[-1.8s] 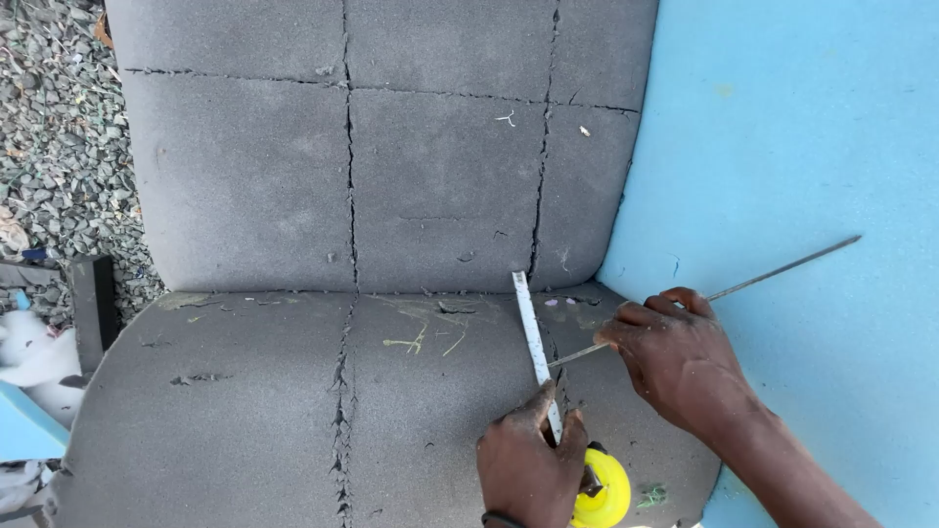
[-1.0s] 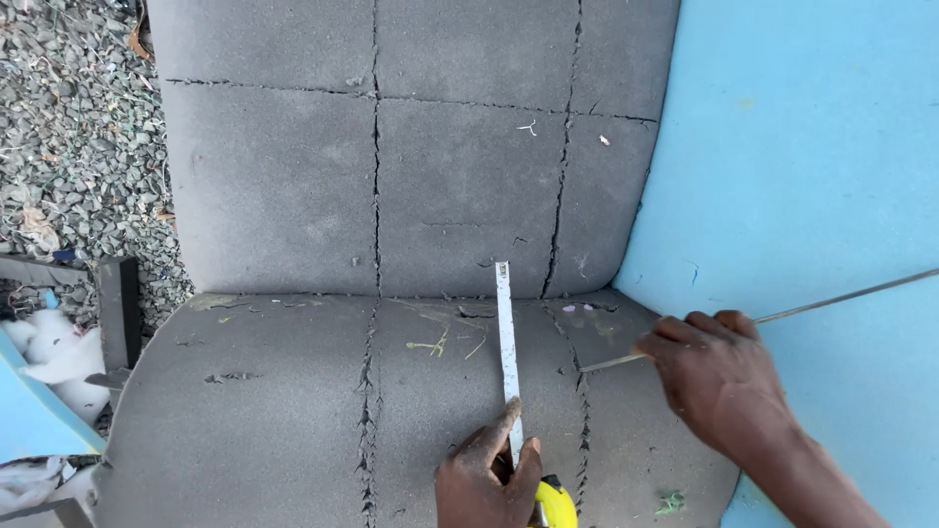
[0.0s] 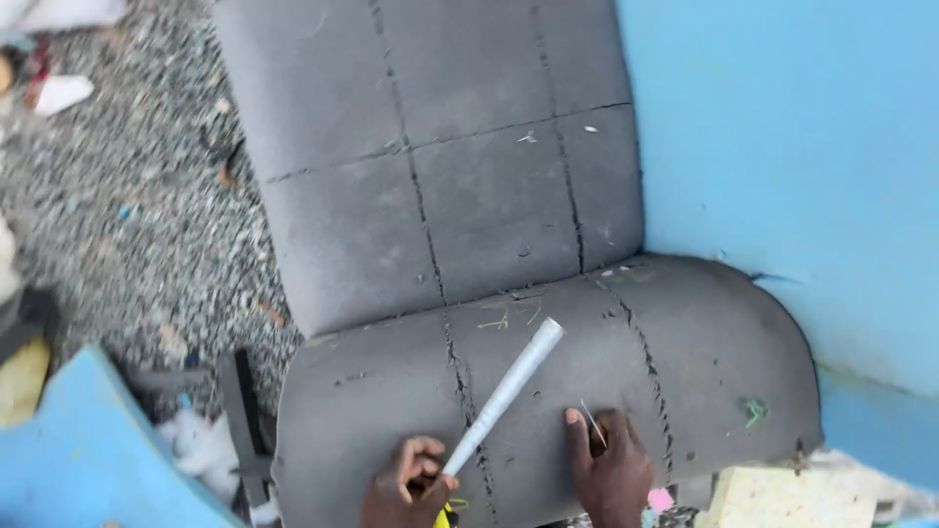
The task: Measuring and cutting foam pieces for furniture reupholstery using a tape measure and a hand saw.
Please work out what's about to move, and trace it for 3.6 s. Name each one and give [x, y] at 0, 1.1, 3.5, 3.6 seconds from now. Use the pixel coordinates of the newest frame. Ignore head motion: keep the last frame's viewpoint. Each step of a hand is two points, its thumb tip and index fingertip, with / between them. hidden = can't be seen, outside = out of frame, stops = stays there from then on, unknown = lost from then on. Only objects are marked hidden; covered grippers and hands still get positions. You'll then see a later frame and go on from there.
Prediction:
yellow tape measure: [445, 510] [406, 514] hidden [416, 485]
thin metal saw blade: [594, 425] outside hidden hidden
right hand: [574, 415]/[597, 442] [592, 523]/[580, 502] [446, 385]/[422, 384] [437, 396]/[427, 388]

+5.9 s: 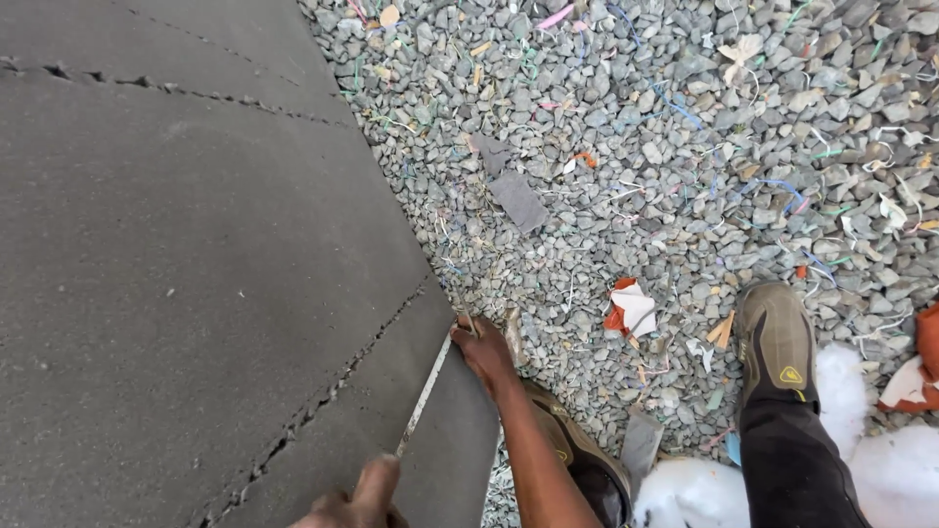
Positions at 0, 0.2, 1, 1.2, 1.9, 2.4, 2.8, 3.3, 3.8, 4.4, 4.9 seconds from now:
yellow tape measure: [423, 399] [423, 400] [425, 389] [410, 422] outside outside outside outside outside outside outside
thin metal saw blade: [469, 323] [472, 321] [401, 394] [392, 411] [385, 485] [384, 486] [389, 488] [396, 480] [413, 471] [421, 461] outside
right hand: [453, 329]/[459, 318] [457, 325]/[466, 317] [399, 458]/[388, 423] [381, 469]/[408, 417] outside/[412, 435] outside/[407, 436] outside/[410, 431] outside/[410, 427] [357, 526]/[417, 419] [386, 508]/[430, 409] outside

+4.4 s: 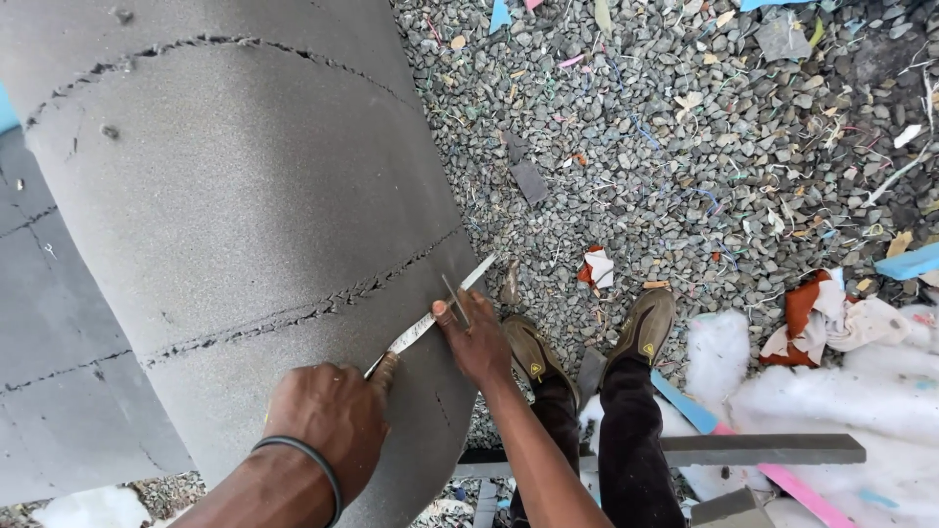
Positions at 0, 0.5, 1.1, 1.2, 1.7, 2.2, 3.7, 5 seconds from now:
yellow tape measure: [408, 337] [412, 332] [413, 331] [413, 331] [413, 332] [416, 333] [416, 327] [267, 462]
thin metal saw blade: [458, 304] [484, 394] [491, 410] [491, 411] [486, 426] [485, 417] [510, 405] [516, 465]
left hand: [389, 421]/[391, 355] [379, 407]/[392, 348] [377, 408]/[393, 350] [361, 397]/[389, 357] [373, 402]/[393, 346] [358, 393]/[397, 345] [361, 390]/[333, 416] outside
right hand: [446, 308]/[460, 287] [468, 381]/[469, 374] [451, 378]/[449, 363] [452, 380]/[448, 365] [462, 416]/[458, 403] [464, 407]/[457, 392] [455, 376]/[450, 361] [492, 343]/[508, 324]

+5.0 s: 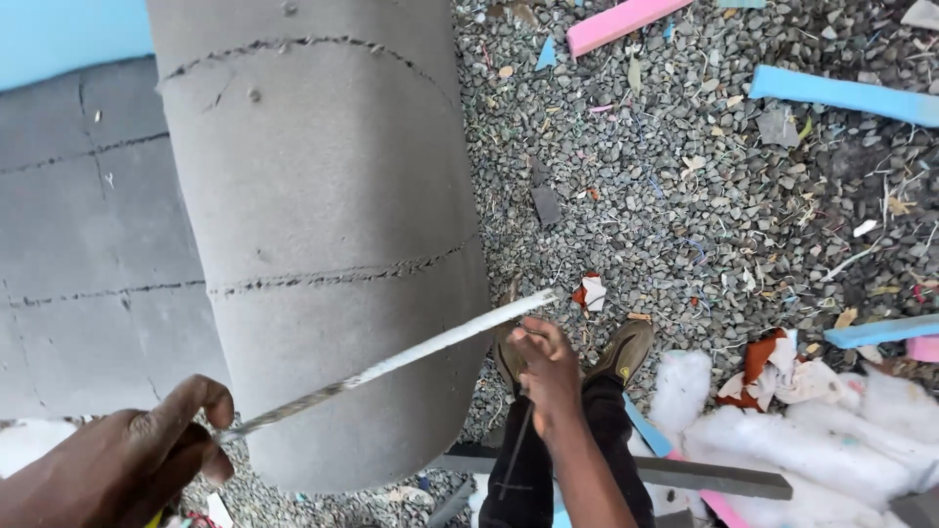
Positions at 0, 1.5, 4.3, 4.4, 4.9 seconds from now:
yellow tape measure: [315, 397] [303, 395] [233, 397] [234, 397] [197, 406]
thin metal saw blade: [521, 437] [480, 413] hidden hidden hidden
left hand: [205, 455]/[217, 438] [154, 436]/[167, 427] [255, 343]/[251, 345] [257, 347]/[253, 354] [238, 356]/[241, 353]
right hand: [517, 331]/[528, 319] [454, 334]/[459, 324] unknown

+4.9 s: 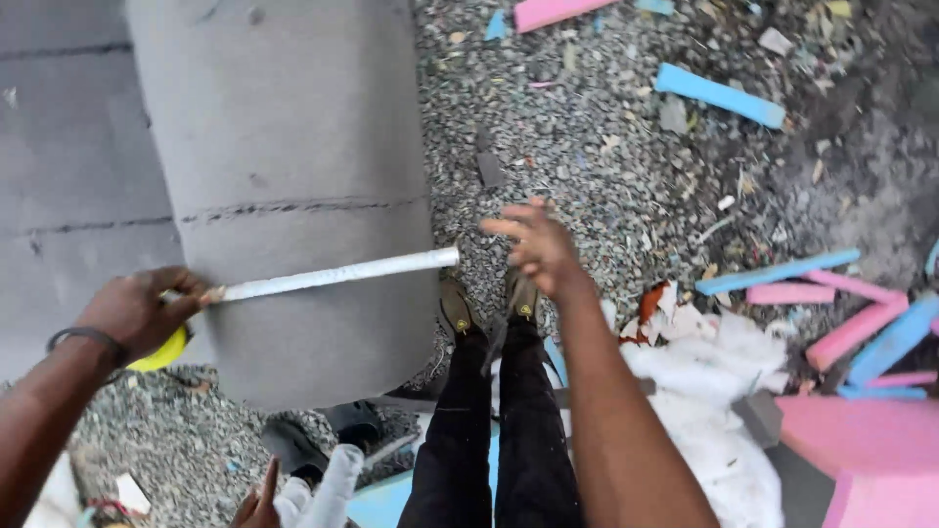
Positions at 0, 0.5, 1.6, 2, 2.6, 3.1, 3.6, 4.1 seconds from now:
yellow tape measure: [159, 349] [377, 359] [553, 359] [647, 225] [651, 220] [668, 236] [624, 271] [594, 323]
thin metal saw blade: hidden hidden hidden [710, 432] [766, 419] [766, 401] [734, 362] [615, 291]
left hand: [202, 299]/[202, 297] [405, 322]/[393, 325] [543, 317]/[540, 333] [633, 189]/[623, 191] [636, 183]/[632, 187] [658, 198]/[647, 202] [609, 224]/[613, 226] [560, 286]/[562, 292]
right hand: [527, 202]/[502, 213] [616, 299]/[594, 302] [604, 387]/[589, 391] [685, 415]/[597, 379] [725, 399]/[651, 366] [727, 372]/[671, 348] [724, 298]/[708, 308] [573, 304]/[597, 293]

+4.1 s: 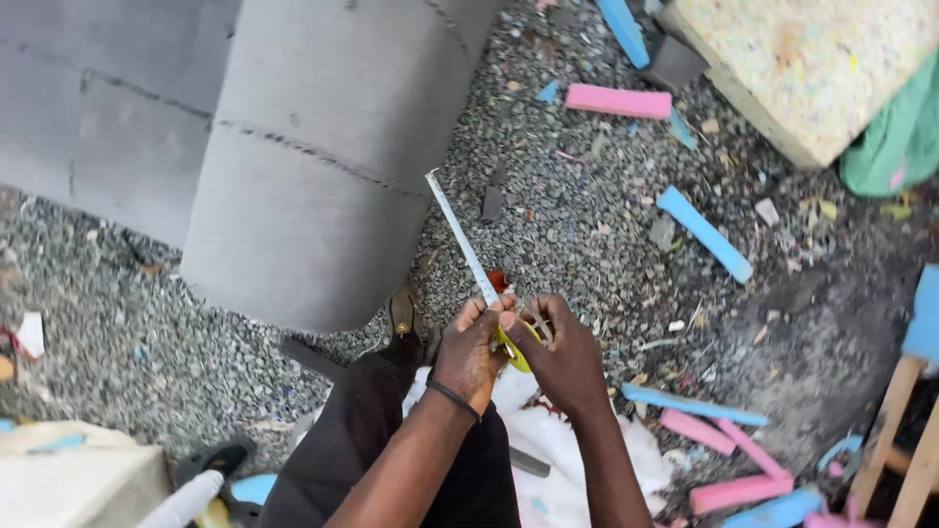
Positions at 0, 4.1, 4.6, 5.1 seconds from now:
yellow tape measure: [514, 343] [417, 213] [410, 197] [359, 225]
left hand: [502, 304]/[502, 311] [374, 255]/[385, 247] [367, 254]/[370, 253] [310, 280]/[319, 279]

